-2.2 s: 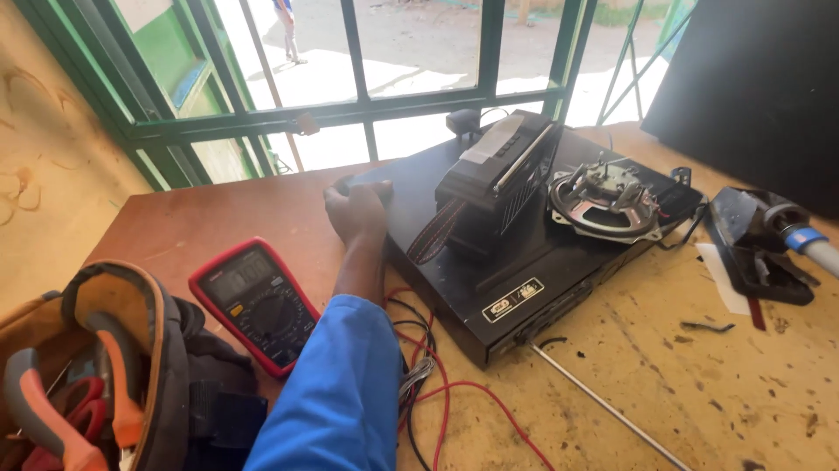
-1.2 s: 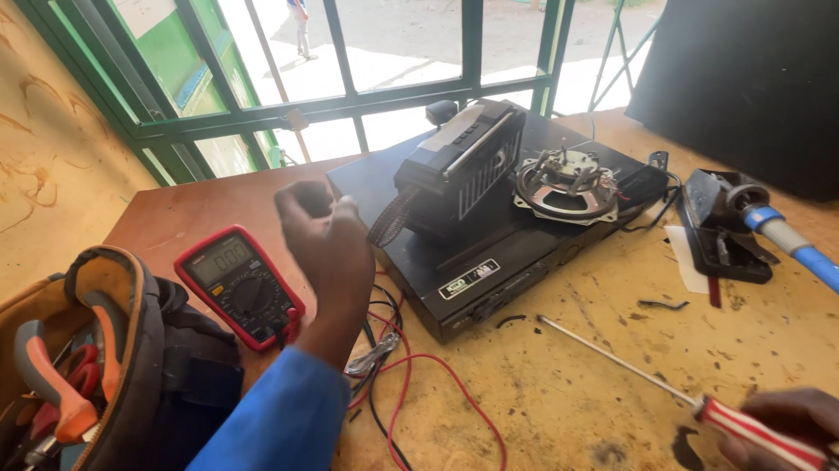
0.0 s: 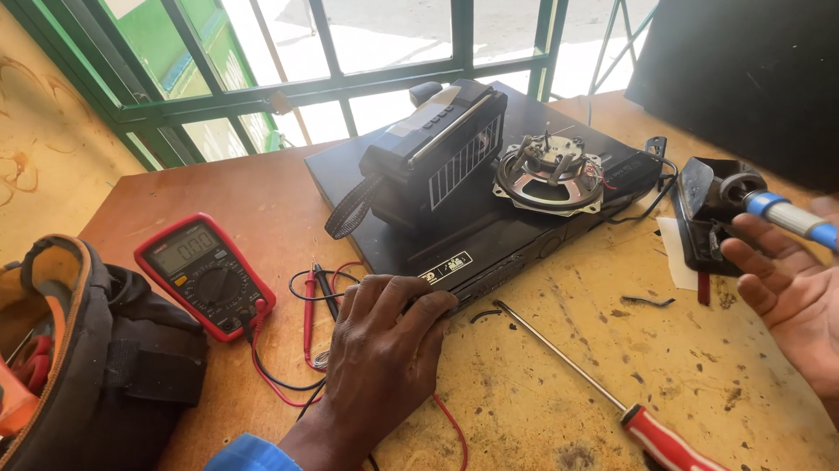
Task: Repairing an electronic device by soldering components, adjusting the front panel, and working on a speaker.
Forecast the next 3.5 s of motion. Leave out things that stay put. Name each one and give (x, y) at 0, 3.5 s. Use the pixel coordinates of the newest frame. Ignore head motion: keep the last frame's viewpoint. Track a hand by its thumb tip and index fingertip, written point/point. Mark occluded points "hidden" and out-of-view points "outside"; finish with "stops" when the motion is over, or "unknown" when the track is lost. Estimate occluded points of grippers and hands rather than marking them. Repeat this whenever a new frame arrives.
left hand: (447, 315)/(451, 301) (433, 315)/(429, 295)

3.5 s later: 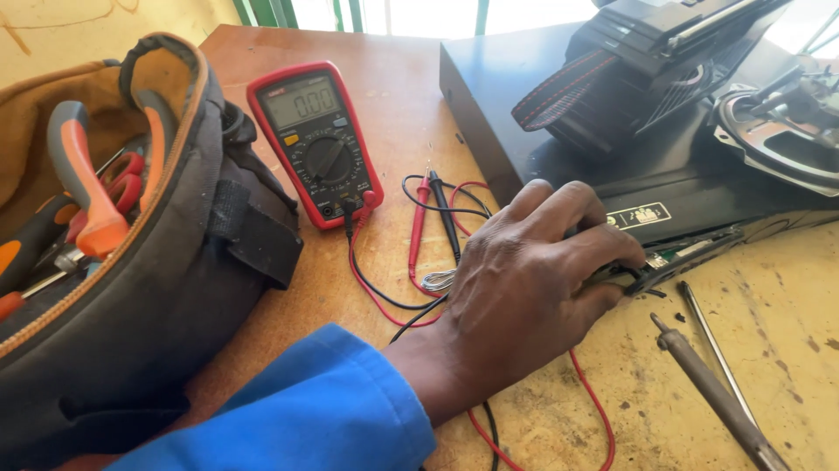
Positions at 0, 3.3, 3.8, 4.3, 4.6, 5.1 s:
left hand: (616, 285)/(633, 258) (602, 339)/(651, 282) (612, 281)/(641, 260) (677, 291)/(676, 269) (680, 295)/(687, 272) (693, 293)/(699, 256)

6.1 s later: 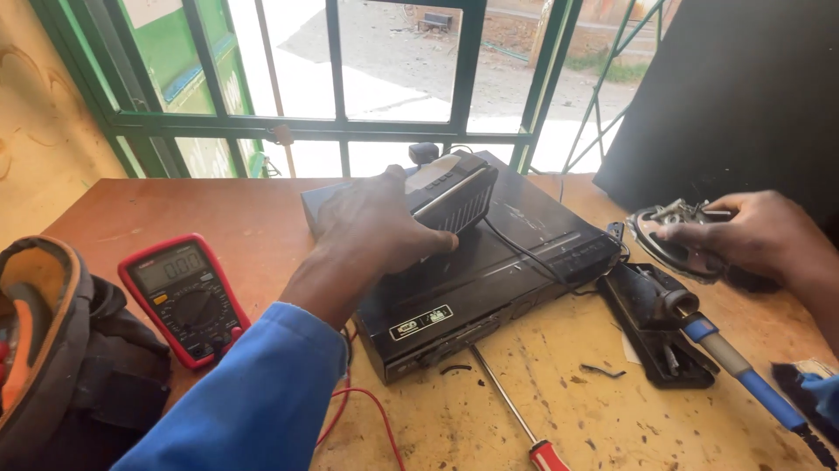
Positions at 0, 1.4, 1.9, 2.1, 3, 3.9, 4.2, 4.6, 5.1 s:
black LG DVD player: (478, 262) (478, 262) (478, 262) (445, 249) (459, 242) (453, 206) (450, 191) (427, 205) (423, 202)
round bare speaker driver: (682, 239) (667, 265) stops
black portable radio with strap: (443, 199) (269, 186) (248, 225) stops
black USB front panel module: (456, 340) (456, 340) (456, 340) (456, 340) (456, 340) (456, 340) (424, 266) (427, 275) (416, 272)
left hand: (459, 238)/(404, 193) (284, 206)/(257, 187) (380, 299)/(341, 258) (423, 387)/(348, 285) (378, 356)/(374, 284) (397, 299)/(352, 234) (378, 298)/(343, 232) (374, 308)/(341, 244) (374, 312)/(336, 241)
right hand: (661, 230)/(710, 213) (291, 164)/(306, 186) (463, 210)/(472, 203) (556, 228)/(582, 220) (576, 200)/(604, 248) (496, 291)/(527, 191) (429, 289)/(421, 217) (429, 281)/(422, 240) (421, 295)/(414, 237)

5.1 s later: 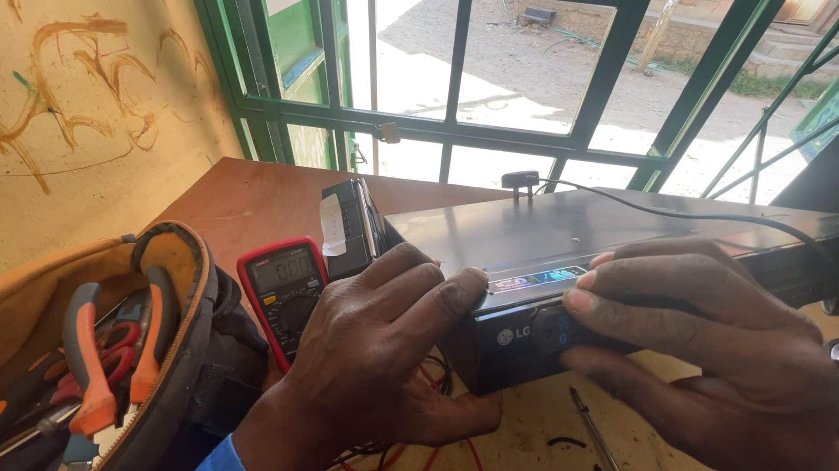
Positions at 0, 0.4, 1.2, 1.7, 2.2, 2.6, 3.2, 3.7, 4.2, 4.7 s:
black LG DVD player: (603, 255) (605, 255) (601, 269) (612, 270) (625, 265) (629, 272) (592, 261) (571, 259) (545, 256) (527, 263)
black USB front panel module: (553, 327) (565, 321) (618, 322) stops
small black screw: hidden hidden hidden hidden hidden (602, 387) (570, 351) hidden hidden hidden
left hand: (507, 376)/(479, 284) (493, 372)/(514, 284) (480, 338)/(531, 294) (487, 332)/(543, 308) (483, 336)/(544, 314) (492, 357)/(554, 333) (500, 360)/(554, 326) (501, 365)/(544, 318) (500, 363)/(550, 323) (501, 360)/(552, 326)
right hand: (568, 366)/(578, 295) (567, 374)/(584, 288) (618, 420)/(608, 414) (584, 402)/(577, 407) (605, 414)/(597, 403) (607, 403)/(605, 380) (588, 358)/(588, 335) (573, 349)/(586, 319) (580, 351)/(588, 326) (583, 353)/(596, 330)

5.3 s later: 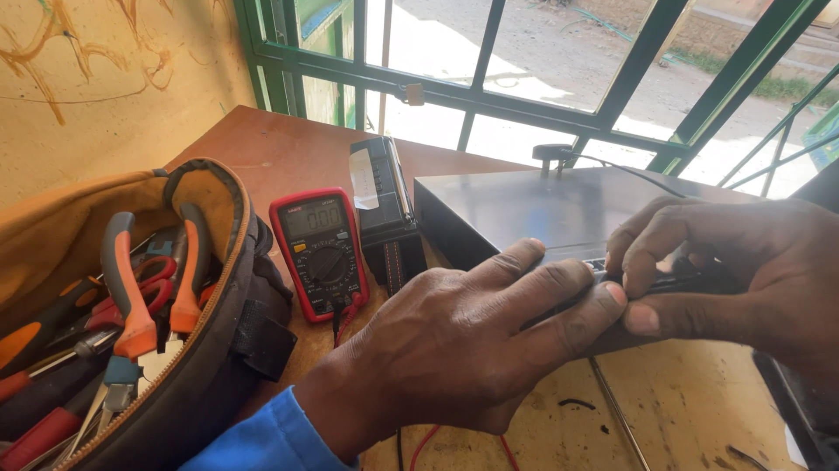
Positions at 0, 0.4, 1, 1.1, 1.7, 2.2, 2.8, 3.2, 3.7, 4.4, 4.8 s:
black LG DVD player: (590, 229) (579, 227) (622, 231) (625, 232) (653, 227) (670, 231) (674, 232) (664, 226) (623, 229) (598, 230) (602, 219)
black USB front panel module: (682, 289) (682, 289) (682, 289) (682, 289) (682, 289) (682, 289) (634, 311) (649, 324) (662, 331) (695, 321) (657, 301)
small black screw: hidden hidden hidden hidden (616, 314) (615, 305) (653, 318) (671, 324) (683, 314) (718, 281) (681, 274)
left hand: (552, 323)/(612, 288) (553, 321)/(613, 288) (540, 315)/(605, 275) (545, 315)/(606, 273) (536, 311)/(596, 275) (567, 319)/(605, 287) (565, 320)/(598, 315) (532, 322)/(600, 329) (567, 324)/(622, 317) (574, 297)/(615, 336) (567, 307)/(603, 318)
right hand: (623, 321)/(638, 296) (624, 312)/(635, 299) (615, 313)/(624, 297) (609, 309)/(620, 299) (627, 321)/(620, 308) (638, 311)/(620, 320) (676, 320)/(647, 320) (706, 332)/(681, 314) (708, 323)/(696, 305) (741, 280)/(723, 263) (710, 277)/(691, 265)

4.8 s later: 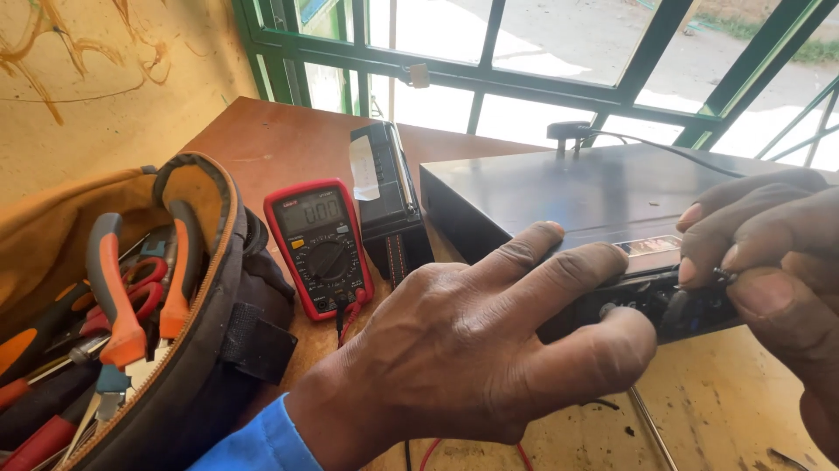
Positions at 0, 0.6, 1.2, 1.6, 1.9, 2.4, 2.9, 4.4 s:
black LG DVD player: (629, 216) (672, 205) (679, 208) (687, 207) (671, 204) (628, 201) (595, 210) (615, 204)
black USB front panel module: (695, 307) (668, 293) (650, 301) (634, 292) (632, 286) hidden hidden (628, 272)
small black screw: (724, 275) (688, 278) (658, 301) hidden hidden hidden hidden hidden
left hand: (589, 318)/(631, 333) (556, 302)/(624, 287) (521, 310)/(617, 317) (532, 311)/(614, 326) (557, 319)/(621, 319) (596, 325)/(629, 301) (598, 326)/(627, 302) (537, 302)/(604, 296)
right hand: (761, 279)/(735, 264) (718, 295)/(706, 272) (694, 302)/(671, 292) (667, 310)/(642, 317) (665, 303)/(638, 303) (657, 287)/(632, 269) (639, 290)/(643, 278) (662, 301)/(639, 277)

